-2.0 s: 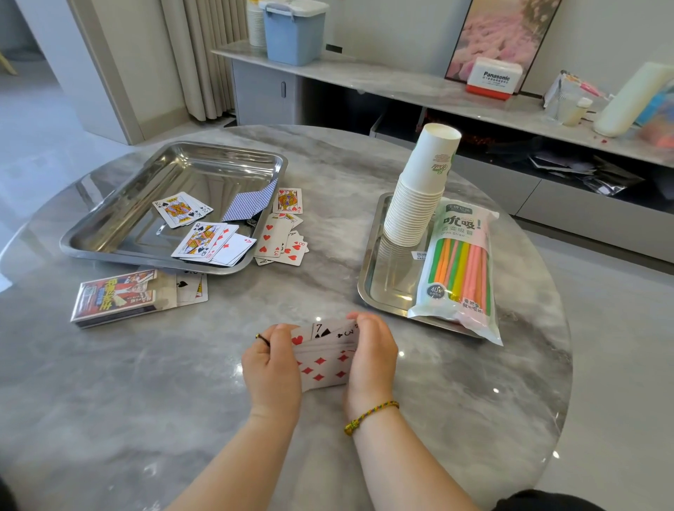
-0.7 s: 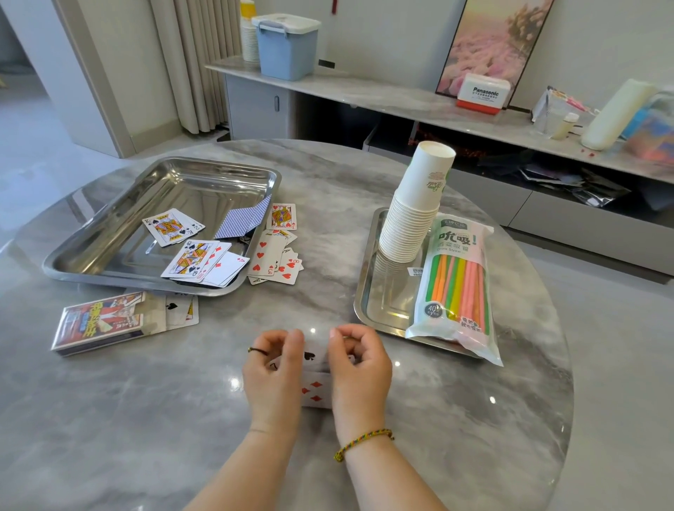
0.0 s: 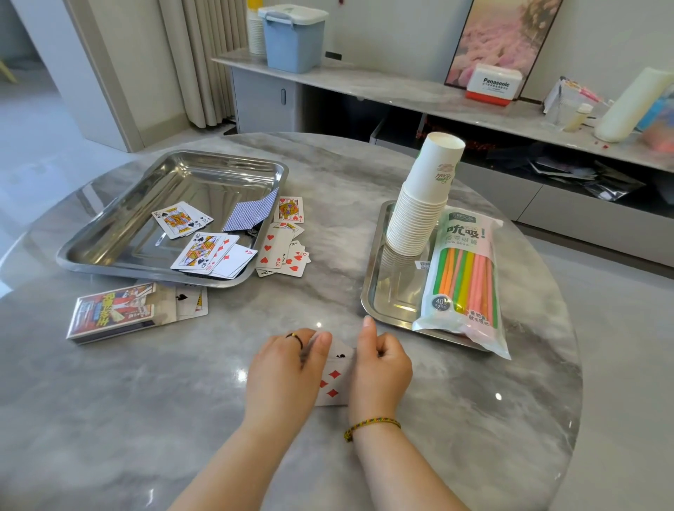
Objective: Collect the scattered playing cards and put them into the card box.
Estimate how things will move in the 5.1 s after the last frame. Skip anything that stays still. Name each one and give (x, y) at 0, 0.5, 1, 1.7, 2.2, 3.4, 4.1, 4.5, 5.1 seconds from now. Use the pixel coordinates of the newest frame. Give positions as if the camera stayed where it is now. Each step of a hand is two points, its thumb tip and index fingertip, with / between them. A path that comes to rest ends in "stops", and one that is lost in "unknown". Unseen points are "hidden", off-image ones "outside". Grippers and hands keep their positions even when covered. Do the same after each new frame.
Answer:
red playing card box: (115, 312) (115, 312) (115, 312) (115, 312) (115, 312) (115, 312) (115, 312) (120, 308) (197, 361)
card stack with seven of diamonds on top: (332, 377) (320, 384) (306, 372) (309, 384) (303, 360) (286, 327) (285, 353) (285, 359) (307, 369)
left hand: (324, 326)/(324, 352) (293, 336)/(304, 324) (287, 328)/(301, 318) (284, 338)/(302, 346) (264, 341)/(283, 334) (314, 376)/(319, 308) (246, 366)/(261, 289) (154, 330)/(126, 269) (227, 387)/(231, 319)
right hand: (367, 315)/(371, 361) (353, 327)/(359, 367) (329, 329)/(322, 338) (317, 328)/(318, 338) (314, 353)/(317, 360) (268, 375)/(284, 329) (265, 395)/(285, 347) (268, 403)/(285, 350) (292, 417)/(303, 353)

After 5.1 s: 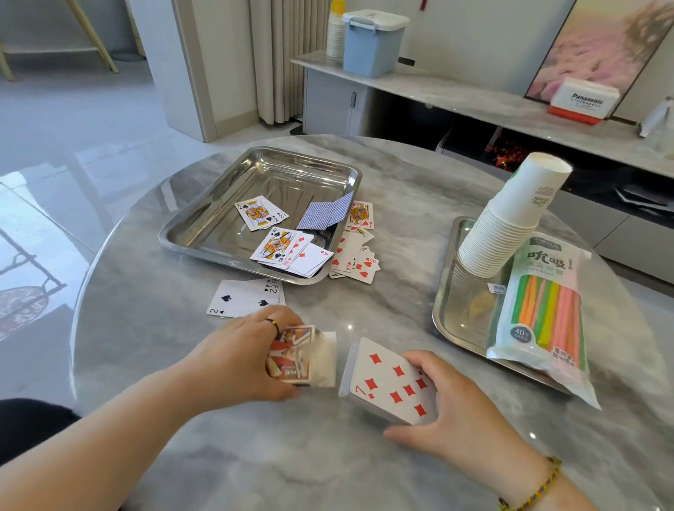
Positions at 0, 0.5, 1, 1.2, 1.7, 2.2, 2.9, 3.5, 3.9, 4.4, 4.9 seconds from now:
red playing card box: (284, 355) (320, 383) (318, 385) (315, 381) (318, 399) (327, 411) (329, 412) (328, 407) (329, 410) (331, 410) (328, 388)
card stack with seven of diamonds on top: (390, 382) (396, 375) (391, 381) (389, 385) (383, 398) (386, 406) (389, 409) (386, 406) (387, 408) (385, 401) (372, 375)
left hand: (308, 385)/(313, 318) (339, 423)/(354, 352) (344, 417)/(365, 356) (335, 410)/(353, 341) (336, 432)/(365, 355) (343, 450)/(372, 368) (351, 438)/(380, 358) (349, 440)/(377, 364) (350, 447)/(377, 366) (354, 442)/(377, 362) (355, 423)/(364, 335)
right hand: (372, 427)/(387, 366) (385, 409)/(397, 356) (379, 412)/(390, 353) (376, 411)/(386, 354) (374, 418)/(371, 358) (373, 425)/(372, 368) (372, 436)/(378, 378) (367, 443)/(369, 366) (367, 445)/(373, 379) (367, 420)/(374, 347) (374, 369)/(376, 334)

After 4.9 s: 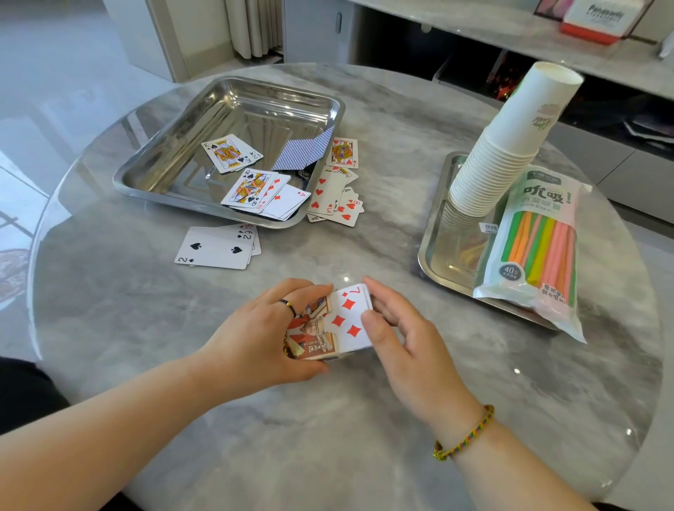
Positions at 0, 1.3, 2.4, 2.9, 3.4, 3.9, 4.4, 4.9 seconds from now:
red playing card box: (305, 334) (310, 318) (354, 332) (354, 332) (354, 332) (354, 332) (354, 332) (331, 319)
few cards with two of spades on top: (217, 247) (217, 247) (230, 244) (221, 270) (239, 292) (402, 253) (439, 284) (410, 305)
left hand: (332, 366)/(341, 278) (333, 348)/(336, 270) (230, 250)/(223, 215) (246, 281)/(224, 249) (258, 285)/(232, 258) (370, 236)/(387, 219) (396, 309)/(396, 274) (343, 350)/(349, 271)
right hand: (350, 312)/(351, 275) (314, 343)/(322, 287) (414, 314)/(383, 313) (411, 312)/(382, 313) (404, 309)/(391, 300) (396, 285)/(412, 258) (437, 277)/(444, 279) (413, 293)/(421, 290)

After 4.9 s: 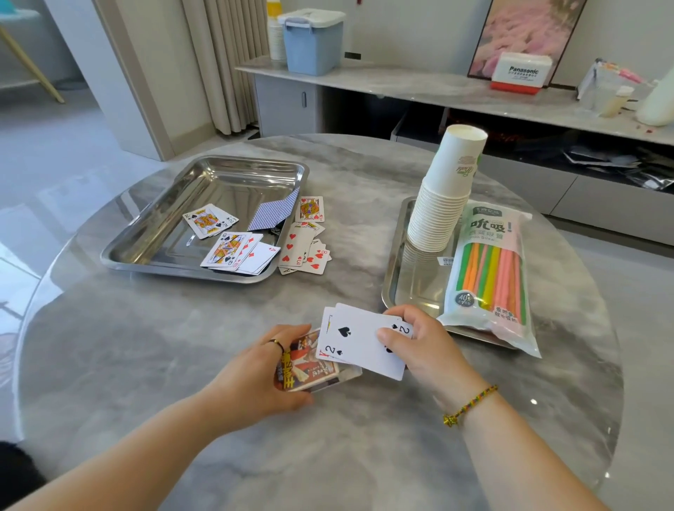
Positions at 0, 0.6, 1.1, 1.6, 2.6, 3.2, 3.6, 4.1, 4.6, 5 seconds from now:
red playing card box: (305, 363) (298, 363) (297, 374) (297, 382) (295, 354) (320, 368) (328, 370) stops
few cards with two of spades on top: (363, 339) (352, 333) (351, 362) (352, 377) (321, 332) hidden hidden hidden hidden hidden
left hand: (315, 392)/(315, 316) (310, 392)/(301, 315) (308, 398)/(310, 321) (305, 418)/(316, 341) (309, 385)/(301, 306) (330, 395)/(329, 320) (302, 303)/(284, 255) (220, 267)/(229, 248) (211, 302)/(216, 274) (198, 307)/(208, 280)
right hand: (373, 329)/(377, 325) (370, 325)/(373, 321) (361, 351)/(363, 349) (362, 376)/(357, 358) (346, 343)/(328, 325) (348, 339)/(339, 337) (369, 314)/(360, 313) (320, 236)/(319, 229) (286, 211)/(309, 206) (300, 209)/(305, 209)

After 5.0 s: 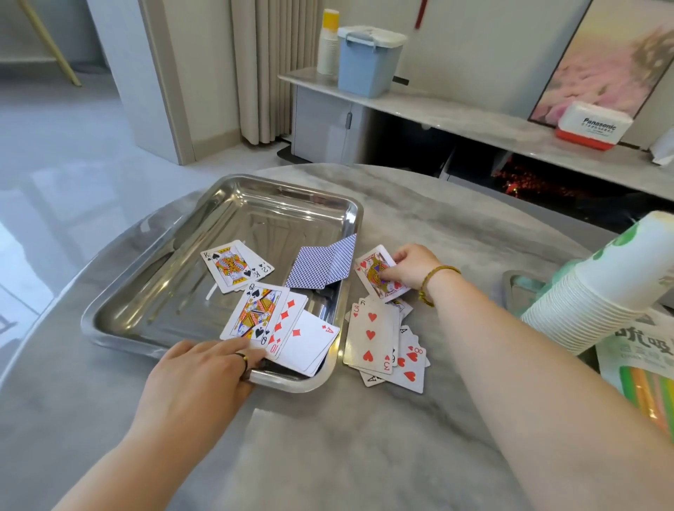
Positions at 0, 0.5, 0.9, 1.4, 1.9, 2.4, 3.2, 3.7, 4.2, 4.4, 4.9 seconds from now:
bunch of heart cards with jack of hearts: (383, 321) (386, 324) (385, 354) (394, 412) (385, 469) outside outside outside outside outside outside
left hand: (245, 428)/(267, 389) (244, 447)/(268, 402) (290, 392)/(273, 319) (356, 446)/(324, 390) (340, 492)/(299, 435) (314, 478)/(301, 491) (345, 508)/(356, 507) (330, 489)/(346, 472) (367, 510)/(404, 484) outside/(420, 484) outside
right hand: (377, 274)/(380, 272) (382, 299)/(382, 296) (365, 352)/(356, 286) (368, 392)/(405, 370) (385, 434)/(386, 422) (372, 435)/(378, 429) (323, 423)/(314, 439) (323, 425)/(300, 464) outside outside outside

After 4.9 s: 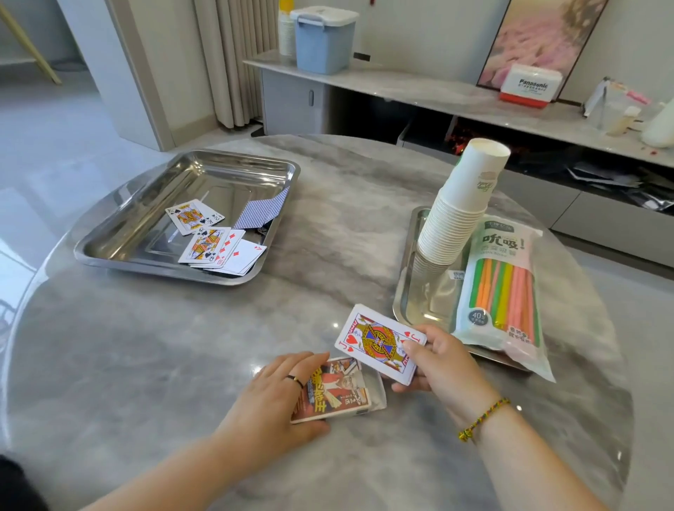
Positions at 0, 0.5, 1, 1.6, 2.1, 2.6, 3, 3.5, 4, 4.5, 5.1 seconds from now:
red playing card box: (329, 389) (305, 350) (303, 363) (308, 366) (308, 358) (314, 366) stops
bunch of heart cards with jack of hearts: (380, 343) (387, 337) (380, 366) (372, 359) (350, 342) hidden hidden hidden hidden hidden hidden
bunch of cards with queen of spades and ace of diamonds: (221, 251) (221, 251) (221, 251) (221, 251) (221, 251) (221, 251) (221, 251) (232, 257) (217, 263) (197, 256) (325, 298)
left hand: (335, 411)/(331, 334) (306, 389)/(297, 322) (299, 402)/(306, 333) (308, 404)/(310, 337) (308, 396)/(304, 330) (316, 393)/(313, 323) (249, 292)/(262, 282) (216, 242)/(254, 232) (221, 276)/(239, 243) (213, 254)/(208, 237) (327, 285)/(306, 275)
right hand: (398, 338)/(393, 336) (403, 333)/(399, 324) (391, 357)/(382, 347) (380, 346)/(378, 331) (342, 363)/(339, 331) (363, 364)/(361, 330) (370, 358)/(366, 330) (366, 352)/(360, 321) (366, 406)/(358, 360) (365, 351)/(357, 316) (381, 316)/(385, 307)

